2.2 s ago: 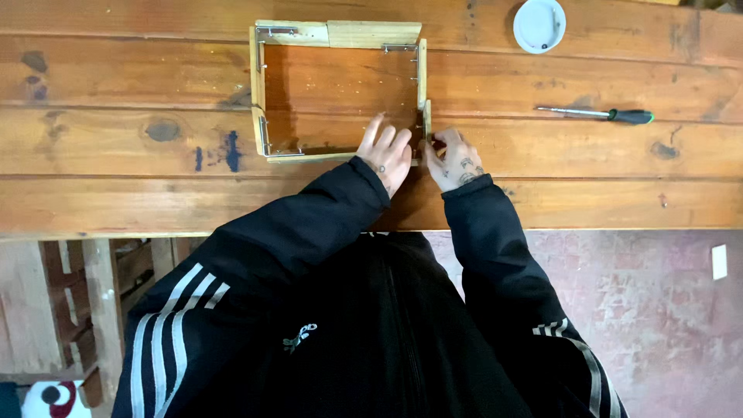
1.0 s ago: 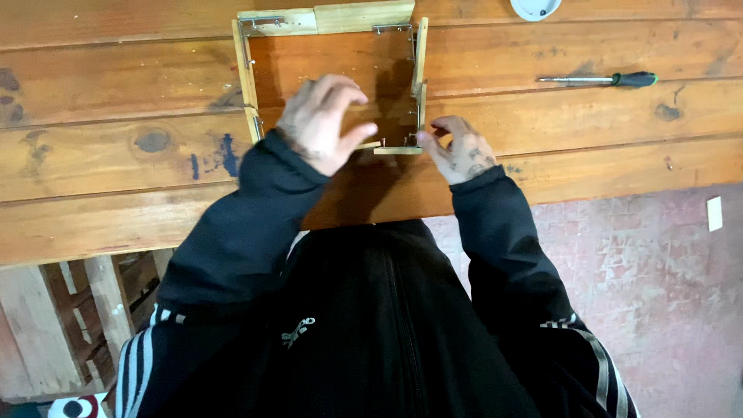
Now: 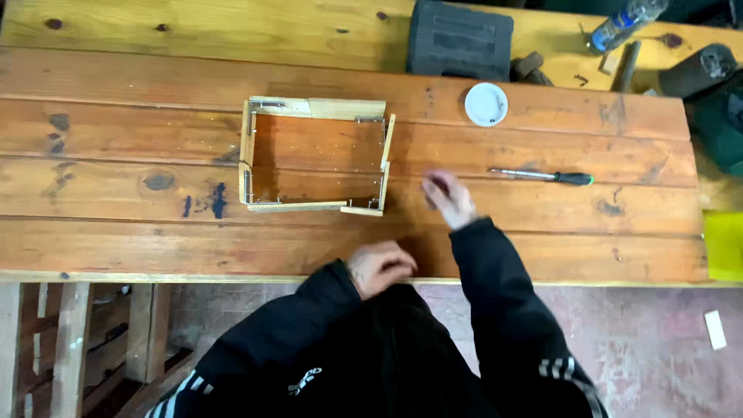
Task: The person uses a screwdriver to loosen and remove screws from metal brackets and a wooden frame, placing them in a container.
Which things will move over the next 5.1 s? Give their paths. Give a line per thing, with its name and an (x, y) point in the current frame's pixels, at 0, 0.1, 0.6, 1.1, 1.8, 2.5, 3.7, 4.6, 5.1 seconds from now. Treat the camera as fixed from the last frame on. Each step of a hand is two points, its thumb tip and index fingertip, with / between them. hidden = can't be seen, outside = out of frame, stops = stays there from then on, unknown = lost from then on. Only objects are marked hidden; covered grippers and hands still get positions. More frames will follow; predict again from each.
longer drilled wooden piece: (362, 211) (362, 211) (362, 211) (362, 211) (365, 210) (379, 220) (367, 210) (356, 211) (360, 216)
shorter drilled wooden piece: (384, 187) (384, 187) (384, 187) (384, 187) (401, 186) (408, 195) (391, 185) stops
metal L-bracket: (376, 202) (376, 202) (376, 202) (376, 202) (388, 207) (398, 211) (385, 199) (381, 181) (385, 183)
wooden frame corner with long slat and bracket: (273, 206) (273, 206) (273, 206) (273, 206) (273, 206) (273, 206) (273, 206) (257, 208) (264, 211)
left hand: (415, 270)/(417, 264) (393, 222)/(397, 219) (371, 160)/(380, 152) (352, 152)/(361, 142) (318, 235)/(322, 222) (373, 241)/(354, 228) (356, 231)/(341, 217) (313, 210)/(322, 196) (302, 213)/(311, 210)
right hand: (425, 181)/(424, 177) (407, 151)/(409, 146) (392, 139)/(393, 130) (417, 155)/(412, 143) (378, 220)/(378, 209) (415, 210)/(409, 203) (388, 197)/(400, 186) (369, 221)/(367, 206) (372, 218)/(370, 210)

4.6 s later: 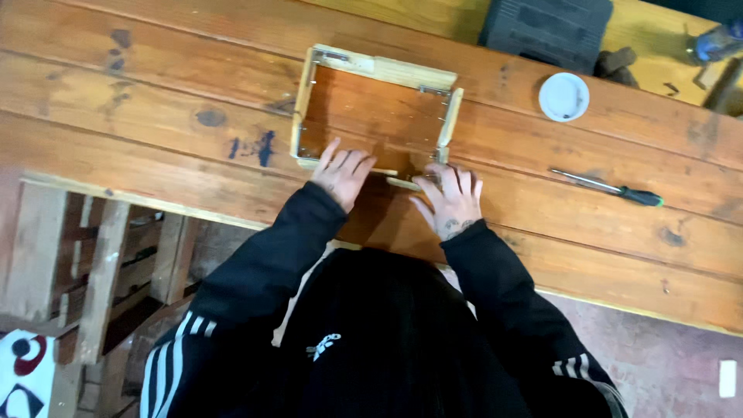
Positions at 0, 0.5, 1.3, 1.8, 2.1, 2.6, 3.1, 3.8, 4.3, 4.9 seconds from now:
longer drilled wooden piece: (404, 183) (405, 190) (409, 189) (415, 190) (415, 190) (415, 190) (415, 190) (417, 197) (492, 188) (527, 177)
shorter drilled wooden piece: (442, 156) (445, 160) (445, 159) (444, 169) (444, 169) (444, 169) (444, 169) (448, 170) (506, 150) (531, 143)
metal L-bracket: (435, 157) (437, 161) (440, 161) (436, 181) (436, 181) (436, 181) (436, 181) (434, 184) (489, 168) (518, 162)
left hand: (359, 174)/(372, 162) (346, 175)/(356, 174) (352, 181)/(357, 173) (387, 223)/(404, 206) (420, 224)/(461, 249) (336, 239)/(400, 213) (307, 216)/(372, 206) (370, 267)/(377, 265) (469, 200)/(477, 185) (506, 188)/(507, 170)
right hand: (415, 197)/(417, 180) (417, 194)/(417, 185) (416, 193)/(420, 185) (502, 210)/(487, 180) (515, 233)/(474, 210) (527, 231)/(478, 208) (517, 255)/(478, 221) (426, 179)/(449, 165) (493, 157)/(500, 153) (606, 209)/(620, 183)

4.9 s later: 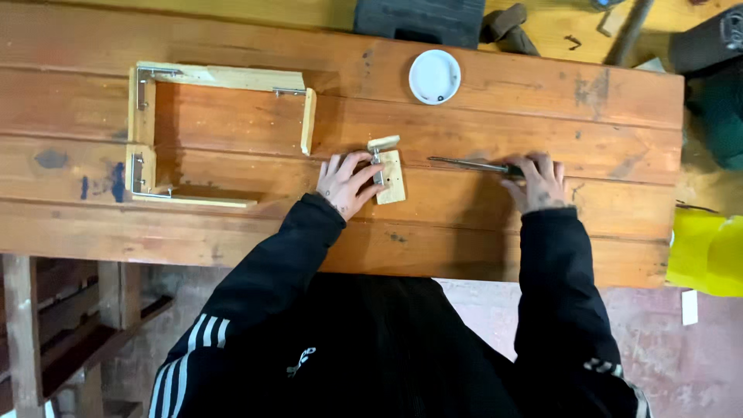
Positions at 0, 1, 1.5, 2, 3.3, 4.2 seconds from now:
screwdriver with black and green handle: (493, 167) (395, 137) (339, 132) (334, 145) (304, 108) (497, 161)
shorter drilled wooden piece: (383, 143) (390, 127) (386, 128) (386, 129) (385, 131) (391, 125)
metal L-bracket: (377, 164) (377, 142) (372, 143) (372, 150) (372, 157) (377, 152)
left hand: (384, 187)/(381, 168) (387, 174)/(384, 167) (389, 175)/(381, 168) (385, 172)/(379, 145) stops
right hand: (504, 186)/(511, 159) (444, 137)/(464, 134) (387, 147)/(424, 141) (391, 162)/(391, 141) (388, 115)/(398, 98) (536, 172)/(533, 160)

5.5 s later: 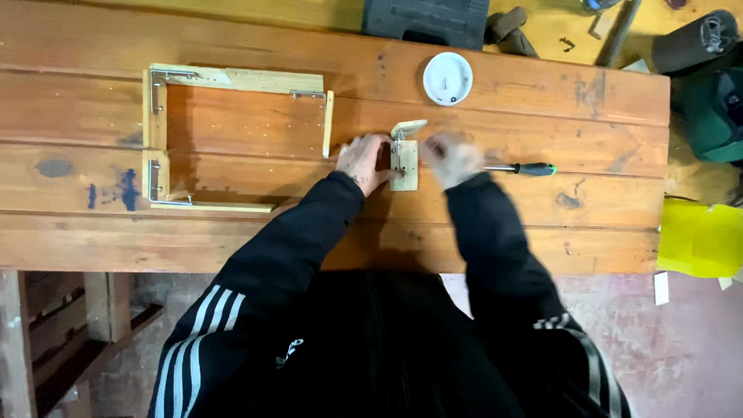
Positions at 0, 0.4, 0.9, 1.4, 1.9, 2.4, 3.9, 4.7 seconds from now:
screwdriver with black and green handle: (509, 168) (509, 168) (509, 168) (509, 168) (509, 168) (509, 168) (560, 198) (512, 196)
longer drilled wooden piece: (405, 166) (408, 166) (412, 167) (406, 172) (385, 142) (393, 162) stops
shorter drilled wooden piece: (409, 127) (409, 130) (411, 128) (414, 128) (420, 191) (414, 174) stops
metal L-bracket: (397, 147) (399, 143) (401, 152) (408, 147) (430, 194) (424, 182) (426, 176) (428, 177)
left hand: (398, 177)/(388, 142) (396, 176)/(381, 145) (409, 178)/(385, 139) (402, 186)/(387, 142) (394, 177)/(398, 167) (409, 200)/(414, 190) (403, 196)/(429, 197) (423, 203)/(435, 196)
right hand: (421, 141)/(430, 145) (398, 153)/(405, 151) (461, 99)/(453, 92) (425, 114)/(424, 121) (426, 193)/(432, 186) (427, 188)/(439, 188) (595, 198)/(612, 190) (533, 194)/(544, 183)

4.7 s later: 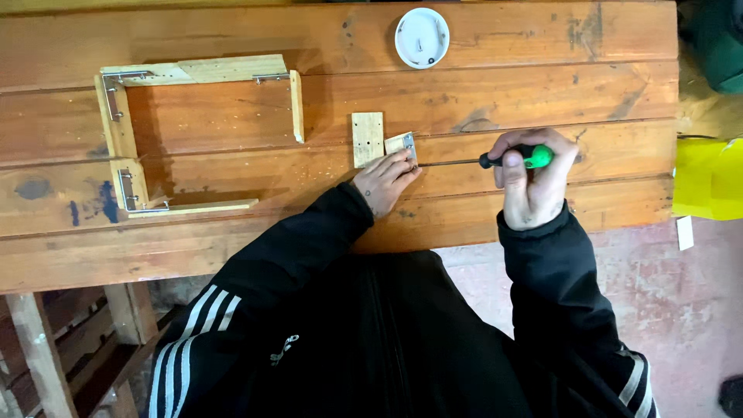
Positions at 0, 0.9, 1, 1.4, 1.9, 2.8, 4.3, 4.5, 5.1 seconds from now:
screwdriver with black and green handle: (486, 160) (447, 163) (444, 167) (458, 162) (502, 139) (468, 139) (475, 130) (538, 122) (520, 127)
metal L-bracket: (411, 149) (409, 149) (409, 150) (410, 153) (413, 151) (414, 154) (413, 166) (415, 158) (416, 144)
left hand: (409, 178)/(421, 168) (407, 178)/(417, 172) (409, 177)/(417, 173) (408, 160)/(410, 146) (412, 166)/(420, 149) (407, 163)/(421, 147) (403, 169)/(418, 151) (410, 167)/(419, 154) (389, 162)/(410, 134)
right hand: (515, 155)/(525, 141) (454, 152)/(463, 147) (466, 171)/(461, 167) (468, 165)/(473, 144) (536, 131)/(547, 117) (465, 134)/(468, 144) (503, 115)/(490, 107) (557, 122)/(558, 106) (409, 162)/(420, 159)

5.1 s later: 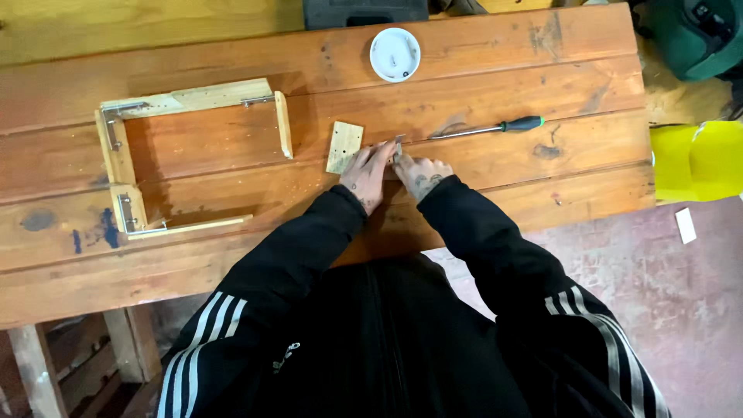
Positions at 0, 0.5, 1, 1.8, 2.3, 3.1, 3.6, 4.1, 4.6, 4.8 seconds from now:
longer drilled wooden piece: (345, 147) (345, 147) (345, 147) (345, 147) (345, 147) (345, 141) (555, 162) (622, 62) (611, 20) hidden
shorter drilled wooden piece: (392, 154) (394, 145) (391, 142) (382, 159) (379, 164) (340, 140) (557, 162) (630, 58) (615, 17) hidden
metal L-bracket: (398, 151) (397, 143) (397, 148) (398, 157) (446, 52) stops
left hand: (375, 170)/(391, 141) (374, 173)/(385, 140) (374, 174)/(381, 136) (372, 176)/(372, 170) (334, 224)/(343, 224) (321, 251)/(321, 252) (347, 250)/(363, 256) (392, 180)/(412, 180) (393, 187)/(408, 183) (402, 204)/(414, 200)
right hand: (395, 169)/(405, 166) (392, 158)/(406, 149) (395, 159)/(395, 152) (398, 142)/(401, 140) (454, 59)/(464, 56) (328, 162)/(356, 137) (557, 173)/(561, 169) (616, 68)/(622, 62) (595, 23)/(615, 28) outside

